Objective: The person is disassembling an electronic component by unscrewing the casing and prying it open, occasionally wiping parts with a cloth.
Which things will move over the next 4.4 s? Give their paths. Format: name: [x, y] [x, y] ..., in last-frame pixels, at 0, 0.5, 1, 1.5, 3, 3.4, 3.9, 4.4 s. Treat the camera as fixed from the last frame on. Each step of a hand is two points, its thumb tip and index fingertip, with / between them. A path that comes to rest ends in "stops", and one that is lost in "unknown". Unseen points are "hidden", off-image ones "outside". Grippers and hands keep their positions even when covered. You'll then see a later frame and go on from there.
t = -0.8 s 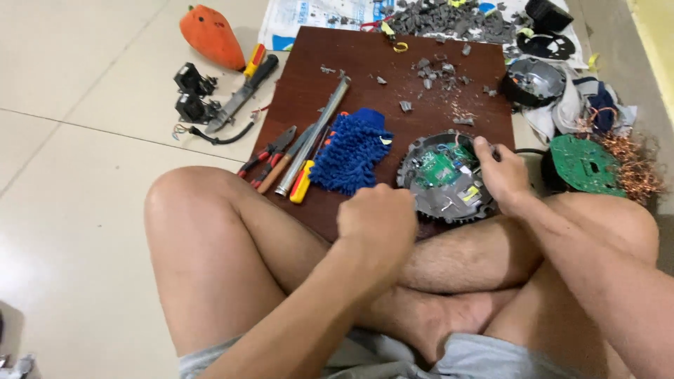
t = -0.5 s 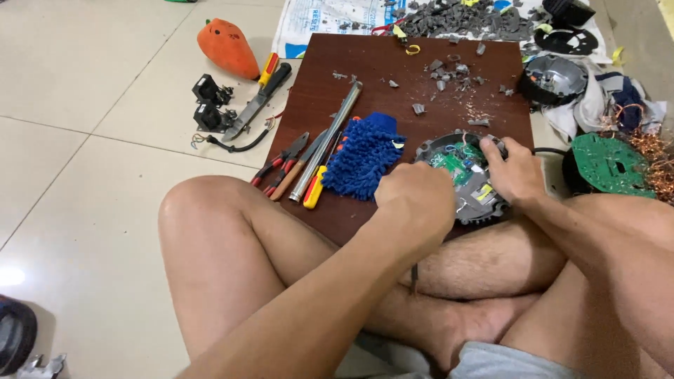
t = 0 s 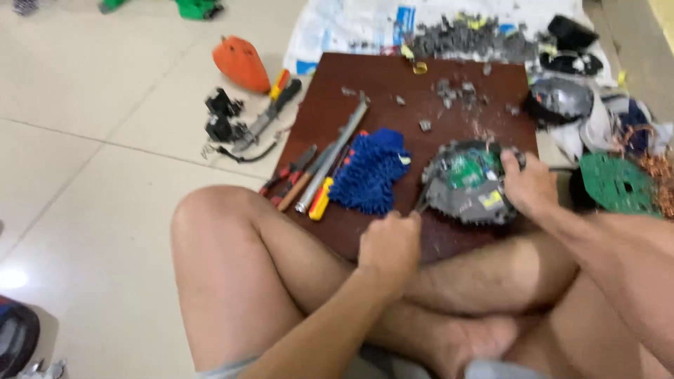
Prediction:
round gray metal casing with green circuit board: [471, 183] [474, 183] [469, 186] [470, 187] [471, 190] [468, 189] [466, 187] [485, 187]
long screwdriver with dark handle: [417, 213] [417, 213] [416, 226] [417, 219] [397, 214] [406, 230] hidden hidden
left hand: [405, 235]/[406, 231] [409, 233]/[412, 227] [409, 251]/[410, 232] [401, 244]/[400, 231] [400, 229]/[395, 228] [398, 244]/[406, 237] [405, 234]/[408, 237] [459, 199]/[451, 199]
right hand: [508, 156]/[516, 171] [510, 157]/[519, 174] [496, 155]/[505, 167] [499, 159]/[507, 176] [487, 71]/[492, 72] [452, 190]/[490, 172] [468, 179]/[500, 160] [514, 166]/[522, 168]

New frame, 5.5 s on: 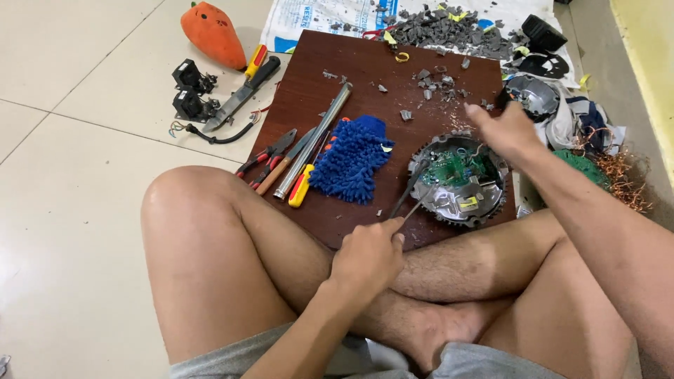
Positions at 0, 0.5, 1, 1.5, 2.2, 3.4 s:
left hand: [395, 239]/[400, 224] [406, 218]/[403, 222] [424, 219]/[427, 218] [436, 189]/[440, 196] [403, 219]/[402, 218] [404, 238]/[403, 234]
right hand: [471, 110]/[499, 113] [457, 157]/[483, 170] [474, 155]/[485, 157] [482, 160]/[490, 165] [485, 159]/[500, 166] [486, 145]/[510, 151]

